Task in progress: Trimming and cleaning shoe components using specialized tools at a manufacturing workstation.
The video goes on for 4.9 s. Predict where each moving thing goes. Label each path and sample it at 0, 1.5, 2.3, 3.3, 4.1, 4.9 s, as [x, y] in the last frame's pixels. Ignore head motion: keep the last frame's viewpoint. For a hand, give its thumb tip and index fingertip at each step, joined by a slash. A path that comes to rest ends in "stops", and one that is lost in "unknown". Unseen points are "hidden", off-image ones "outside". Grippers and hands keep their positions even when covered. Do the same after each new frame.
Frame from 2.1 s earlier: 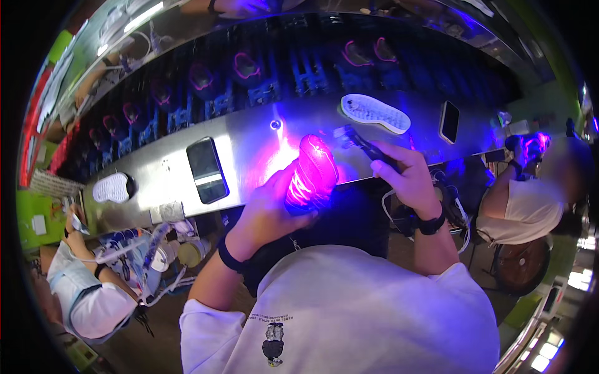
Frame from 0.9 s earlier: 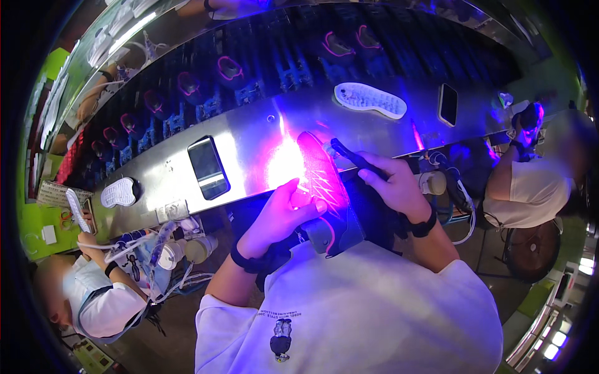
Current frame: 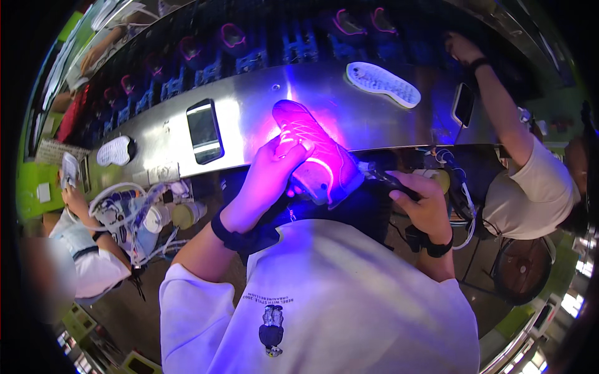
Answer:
dark sneaker upper with pink trim: [316, 154] [283, 155] [298, 133] [298, 144] [262, 53] hidden
dark sneaker upper with pink trim: [349, 27] [349, 27] [349, 27] [349, 27] [349, 27] [305, 34]
black brush tool with hose: [389, 181] [353, 138] [393, 155] [366, 152] [395, 128] [388, 107]
left hand: [309, 144]/[312, 149] [269, 162]/[303, 180] [281, 151]/[285, 109] [289, 159]/[305, 153] [268, 58]/[260, 36] [302, 22]/[296, 27]
right hand: [391, 196]/[389, 173] [355, 151]/[348, 127] [393, 171]/[395, 145] [376, 170]/[371, 140] [394, 148]/[391, 129] [387, 124]/[391, 107]

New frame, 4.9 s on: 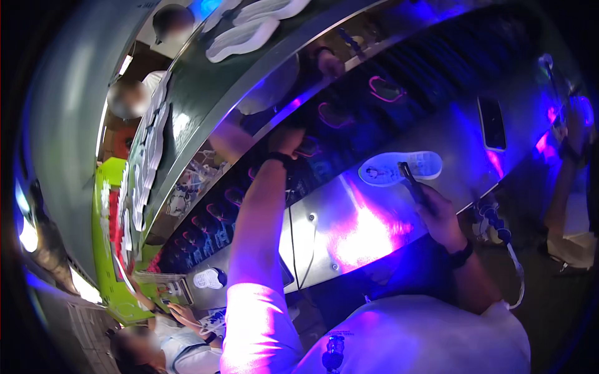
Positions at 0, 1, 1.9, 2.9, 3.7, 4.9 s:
dark sneaker upper with pink trim: [338, 118] [329, 180] [335, 282] [333, 285] [354, 269] [350, 267]
dark sneaker upper with pink trim: [307, 149] hidden [273, 184] stops
black brush tool with hose: [416, 187] [417, 186] [372, 238] [384, 269] [418, 274] [389, 231]
left hand: [302, 127]/[302, 131] [301, 162]/[310, 159] [365, 296]/[342, 280] [360, 297]/[346, 277] [380, 265]/[354, 245] [366, 297]/[352, 247]
right hand: [419, 206]/[418, 185] [417, 205]/[420, 182] [378, 249]/[374, 233] [390, 281]/[383, 262] [418, 289]/[417, 268] [396, 246]/[386, 222]

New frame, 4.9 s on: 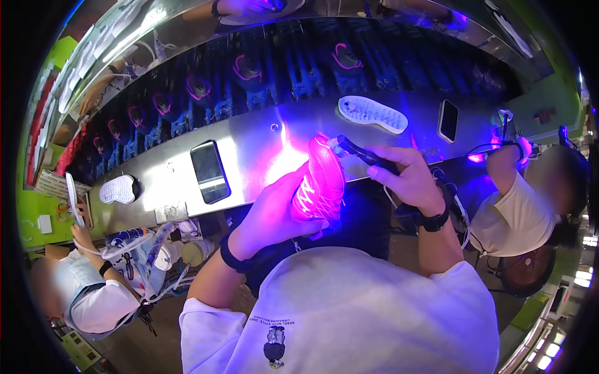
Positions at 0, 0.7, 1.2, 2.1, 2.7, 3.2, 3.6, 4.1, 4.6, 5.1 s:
dark sneaker upper with pink trim: [319, 182] [324, 198] [304, 187] [321, 185] [309, 185] [322, 157] [320, 159] [332, 162] [264, 91] hidden
black brush tool with hose: [364, 155] [370, 204] [358, 192] [380, 168] [364, 173] [359, 162] [397, 176] [393, 180] [388, 140] [381, 139]
left hand: [323, 225]/[316, 165] [322, 205]/[317, 182] [305, 189]/[299, 169] [294, 173]/[316, 174] [293, 183]/[329, 184] [322, 172]/[315, 138] [301, 169]/[323, 149] [318, 173]/[345, 164] [277, 78]/[263, 68] [305, 53]/[291, 52]
right hand: [368, 171]/[363, 146] [371, 215]/[364, 197] [367, 205]/[355, 187] [389, 179]/[381, 157] [362, 186]/[357, 167] [360, 171]/[361, 152] [401, 187]/[399, 167] [398, 194]/[395, 172] [388, 155]/[384, 141] [379, 154]/[380, 140]

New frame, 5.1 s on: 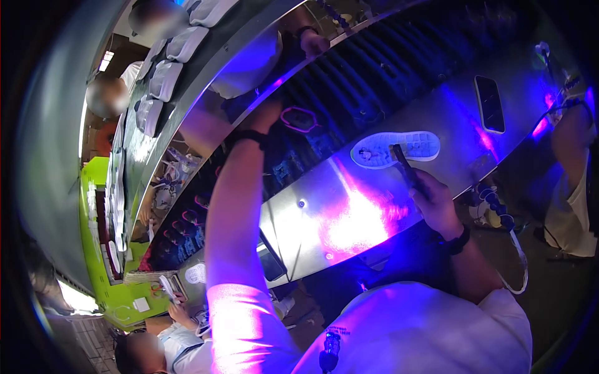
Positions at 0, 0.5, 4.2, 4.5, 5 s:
dark sneaker upper with pink trim: [301, 122] [277, 136] [240, 176] stops
black brush tool with hose: [410, 172] [397, 175] [404, 175] stops
left hand: [284, 98]/[272, 102] [270, 123]/[264, 127] outside outside outside

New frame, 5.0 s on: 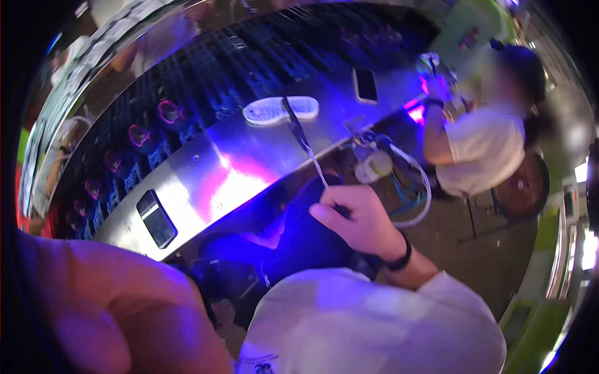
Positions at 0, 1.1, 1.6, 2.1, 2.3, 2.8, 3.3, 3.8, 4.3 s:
left hand: [82, 256]/[71, 227] [236, 187]/[233, 194] [240, 184]/[239, 194] [253, 164]/[251, 171] [256, 160]/[248, 160] [254, 161]/[254, 166] [256, 157]/[256, 159] [255, 161]/[235, 147] [260, 163]/[252, 145]
right hand: [316, 210]/[327, 214] [244, 170]/[246, 165] [250, 183]/[247, 174] [255, 175]/[251, 161] [254, 169]/[251, 154] [253, 168]/[250, 157] [255, 161]/[255, 152] [252, 166]/[258, 161] [262, 171]/[264, 169]

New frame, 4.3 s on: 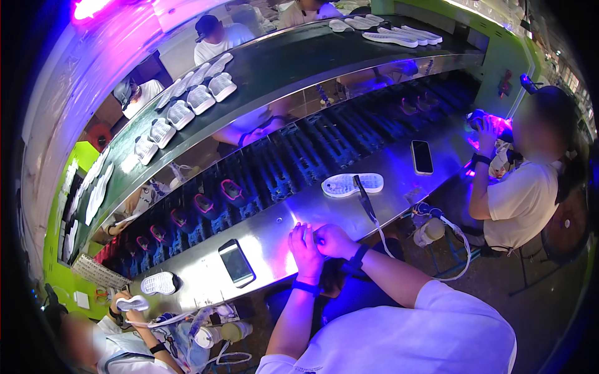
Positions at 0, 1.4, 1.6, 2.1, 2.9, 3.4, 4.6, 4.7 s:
small dark handheld device: [318, 239] [330, 234] [329, 234] [311, 279] [336, 308] [334, 305] [353, 287] hidden
left hand: [314, 237]/[307, 223] [203, 323]/[214, 310] [203, 323]/[215, 311] [293, 287]/[301, 265] [323, 311]/[339, 286] [316, 307]/[348, 285] [296, 297]/[315, 293] [300, 296]/[313, 300]
right hand: [316, 244]/[318, 242] [322, 220]/[325, 225] [321, 221]/[325, 226] [320, 277]/[319, 271] [340, 315]/[329, 311] [342, 314]/[326, 310] [338, 286]/[336, 281] [377, 246]/[376, 245]

